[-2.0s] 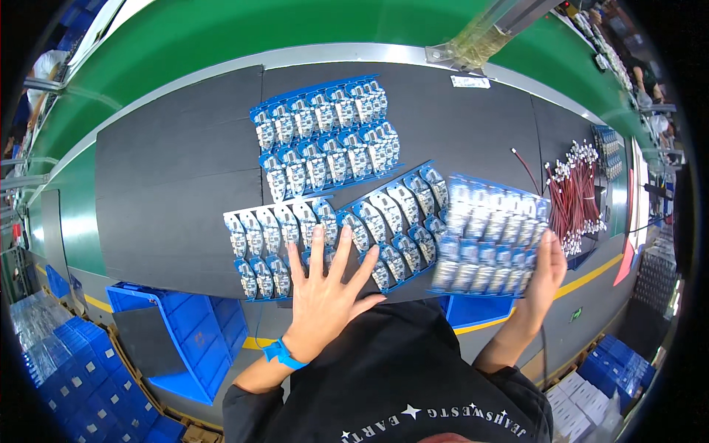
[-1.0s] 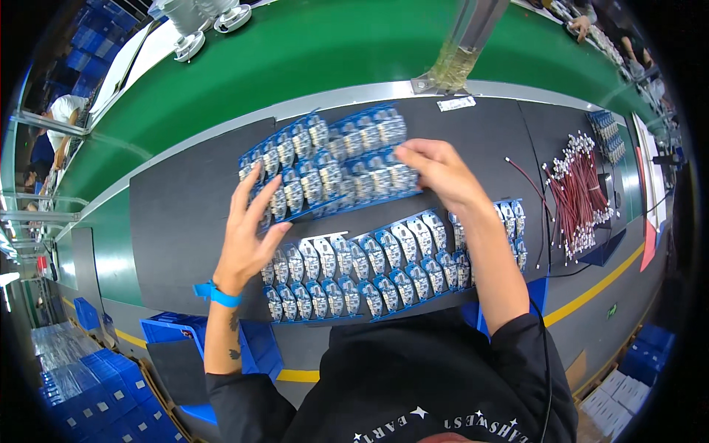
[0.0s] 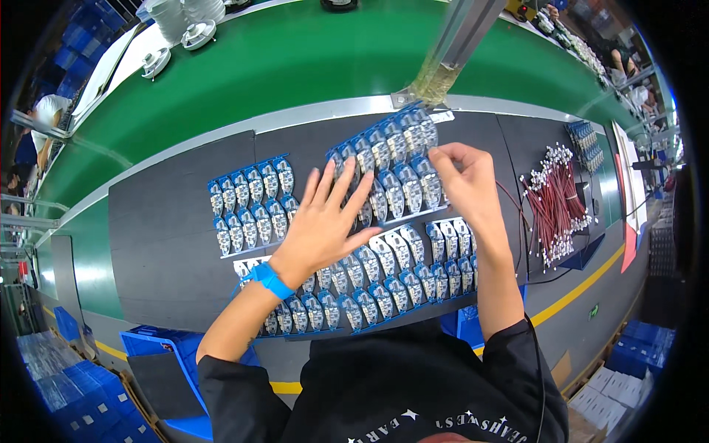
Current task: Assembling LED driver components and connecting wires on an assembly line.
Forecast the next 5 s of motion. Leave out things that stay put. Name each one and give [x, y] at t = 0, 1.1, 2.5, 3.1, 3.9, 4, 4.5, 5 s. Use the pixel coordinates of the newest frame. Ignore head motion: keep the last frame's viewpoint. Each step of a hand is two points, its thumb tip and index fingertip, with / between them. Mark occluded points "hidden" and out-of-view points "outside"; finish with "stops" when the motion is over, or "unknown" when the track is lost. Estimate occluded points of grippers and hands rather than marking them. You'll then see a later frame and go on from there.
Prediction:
blue circuit board panel: [382, 172] [344, 185] [353, 200] stops
blue circuit board panel: [399, 155] [443, 177] [444, 187] stops
left hand: [371, 229]/[368, 173] [339, 260]/[334, 218] [346, 295]/[346, 258] [340, 292]/[343, 268] [338, 296]/[351, 274] [339, 296]/[353, 276] [340, 302]/[354, 284] [339, 301]/[354, 284]
right hand: [434, 152]/[430, 162] [444, 234]/[454, 193] [535, 217]/[543, 207] [544, 216]/[562, 201] [552, 217]/[561, 206] [551, 221]/[557, 208] [554, 205]/[562, 201] [566, 202]/[576, 202]

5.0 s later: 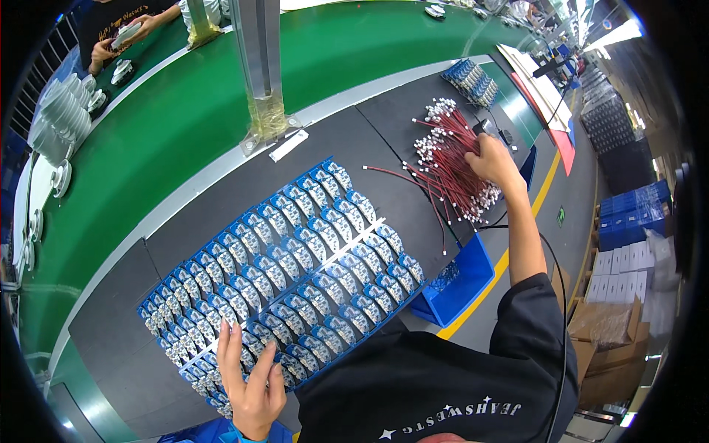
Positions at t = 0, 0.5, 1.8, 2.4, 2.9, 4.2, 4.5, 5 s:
bundle of red wires with white connectors: [464, 135] [475, 132] [222, 380] outside outside [272, 336] [269, 326] [274, 323]
red and black wire with white plugs: hidden hidden hidden hidden hidden [308, 302] [305, 298] [368, 166]
left hand: [266, 369]/[270, 350] [268, 368]/[275, 348] [231, 356]/[252, 355] outside [245, 410]/[262, 397] [303, 310]/[305, 298] [297, 299]/[303, 299] [302, 302]/[309, 301]
right hand: [469, 153]/[481, 146] [468, 140]/[471, 140] [277, 392]/[251, 364] [257, 332]/[219, 352] [269, 322]/[223, 351] [325, 306]/[316, 298] [331, 300]/[315, 293] [361, 168]/[359, 165]

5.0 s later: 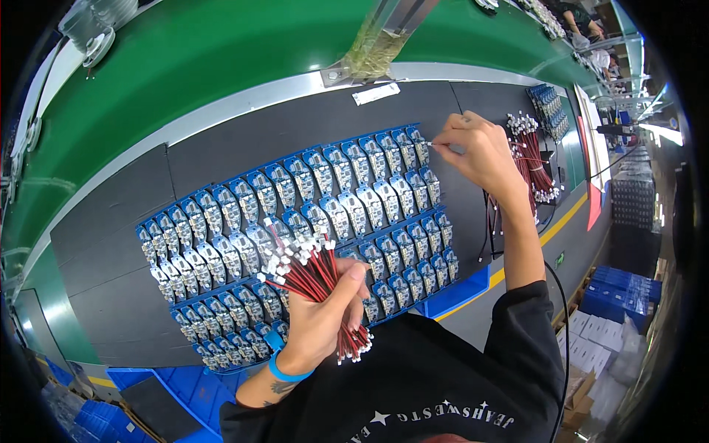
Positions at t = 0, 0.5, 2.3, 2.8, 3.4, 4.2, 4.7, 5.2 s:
bundle of red wires with white connectors: [323, 288] [323, 288] [293, 295] [307, 297] [286, 298] [298, 297] stops
red and black wire with white plugs: [454, 150] hidden [464, 113] [436, 95] [435, 103] stops
red and black wire with white plugs: hidden hidden hidden hidden [403, 152] [476, 143] [477, 139] [474, 135]
left hand: [354, 269]/[359, 269] [355, 268]/[361, 268] [291, 264]/[310, 252] [321, 266]/[341, 258] [268, 265]/[291, 249] [299, 264]/[318, 253] stops
right hand: [447, 147]/[446, 145] [436, 146]/[441, 148] [423, 147]/[424, 146] [419, 139]/[422, 135] [410, 120]/[396, 117] [408, 145]/[410, 143] stops

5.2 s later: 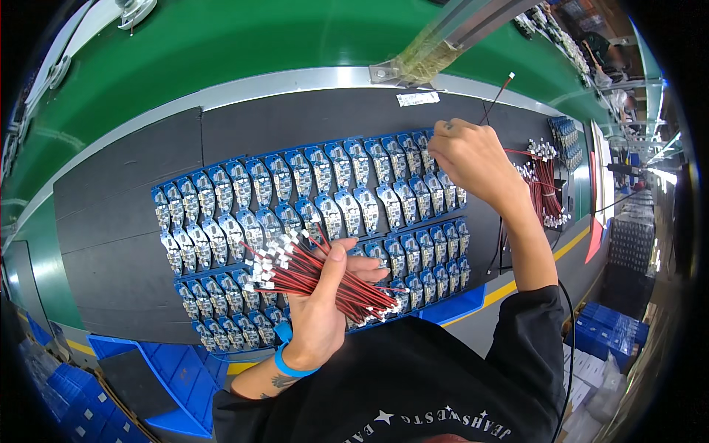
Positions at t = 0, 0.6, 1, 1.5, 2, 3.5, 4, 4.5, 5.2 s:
bundle of red wires with white connectors: [326, 282] [327, 281] [344, 281] [326, 285] [323, 285] [316, 286] [281, 323] [327, 304] [293, 296]
red and black wire with white plugs: [507, 152] [504, 149] [491, 151] stops
red and black wire with white plugs: hidden hidden [364, 255] [442, 150] [427, 154] hidden hidden [470, 161] [470, 161]
red and black wire with white plugs: hidden hidden hidden hidden hidden [432, 207] [411, 177] [423, 174] [423, 174]
left hand: [334, 249]/[351, 242] [338, 248]/[355, 241] [365, 258]/[379, 244] [334, 250]/[351, 239] [335, 251]/[353, 241] [332, 254]/[350, 241] [277, 308]/[299, 276] [362, 293]/[370, 287] [293, 265]/[304, 251]
right hand: [442, 151]/[444, 151] [447, 150]/[446, 151] [366, 249]/[363, 235] [428, 152]/[432, 151] [425, 154]/[431, 149] [413, 152]/[417, 152] [406, 150]/[414, 151] [362, 277]/[365, 261] [393, 211]/[385, 205]

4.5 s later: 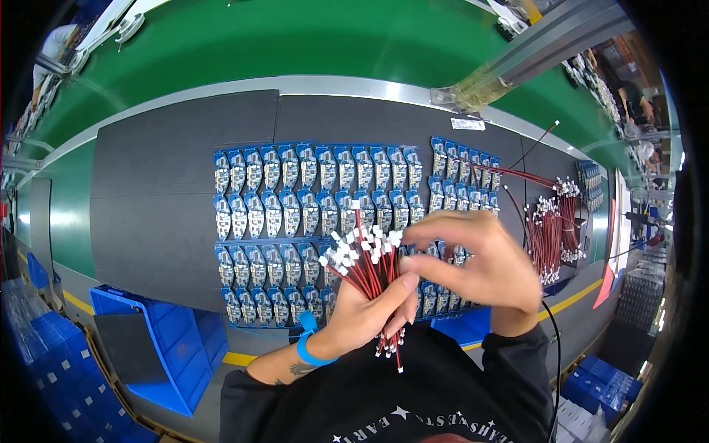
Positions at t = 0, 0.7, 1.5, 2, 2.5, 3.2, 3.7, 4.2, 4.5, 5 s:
bundle of red wires with white connectors: [374, 282] [343, 272] [337, 273] [337, 272] [339, 271] [349, 271] [331, 269] [336, 269] [338, 271] [349, 271]
red and black wire with white plugs: hidden [424, 236] [506, 141] [499, 134] [496, 133] [456, 152] hidden hidden hidden [459, 151]
red and black wire with white plugs: hidden hidden hidden hidden hidden hidden [444, 184] [475, 130] [453, 119] [487, 201]
left hand: [408, 275]/[414, 272] [351, 241]/[358, 234] [351, 247]/[360, 241] [350, 247]/[360, 241] [352, 246]/[362, 241] [364, 247]/[374, 241] [338, 238]/[350, 231] [352, 246]/[367, 238] [357, 248]/[371, 238] [374, 250]/[383, 237]
right hand: [416, 256]/[419, 243] [449, 203]/[443, 198] [454, 156]/[459, 161] [456, 150]/[459, 154] [457, 152]/[457, 156] [454, 170]/[453, 169] [439, 152]/[433, 152] [425, 167]/[427, 166] [426, 166]/[427, 162] [372, 240]/[369, 231]

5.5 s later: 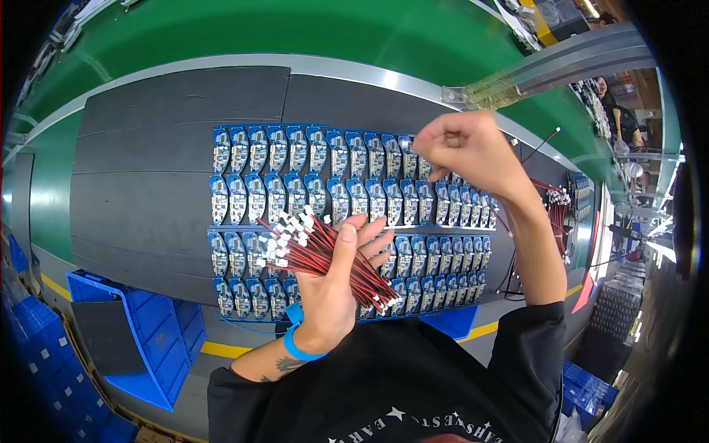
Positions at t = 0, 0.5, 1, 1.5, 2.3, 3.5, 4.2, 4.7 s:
bundle of red wires with white connectors: [330, 259] [333, 260] [333, 258] [346, 262] [335, 277] [290, 278] [319, 279] [321, 274]
red and black wire with white plugs: [487, 199] [486, 197] [482, 193] [464, 189] [424, 180] stops
red and black wire with white plugs: hidden hidden hidden hidden [372, 252] [437, 167] [469, 122] [437, 102]
left hand: [346, 228]/[361, 217] [351, 229]/[367, 222] [350, 232]/[367, 223] [372, 242]/[384, 232] [369, 267]/[393, 259] [279, 240]/[307, 252] [331, 246]/[347, 275] [336, 244]/[352, 273]
right hand: [425, 147]/[421, 151] [424, 157]/[431, 153] [426, 159]/[434, 155] [406, 160]/[407, 159] [423, 340]/[432, 301] [427, 147]/[424, 151] [415, 157]/[418, 158] [402, 153]/[415, 158]

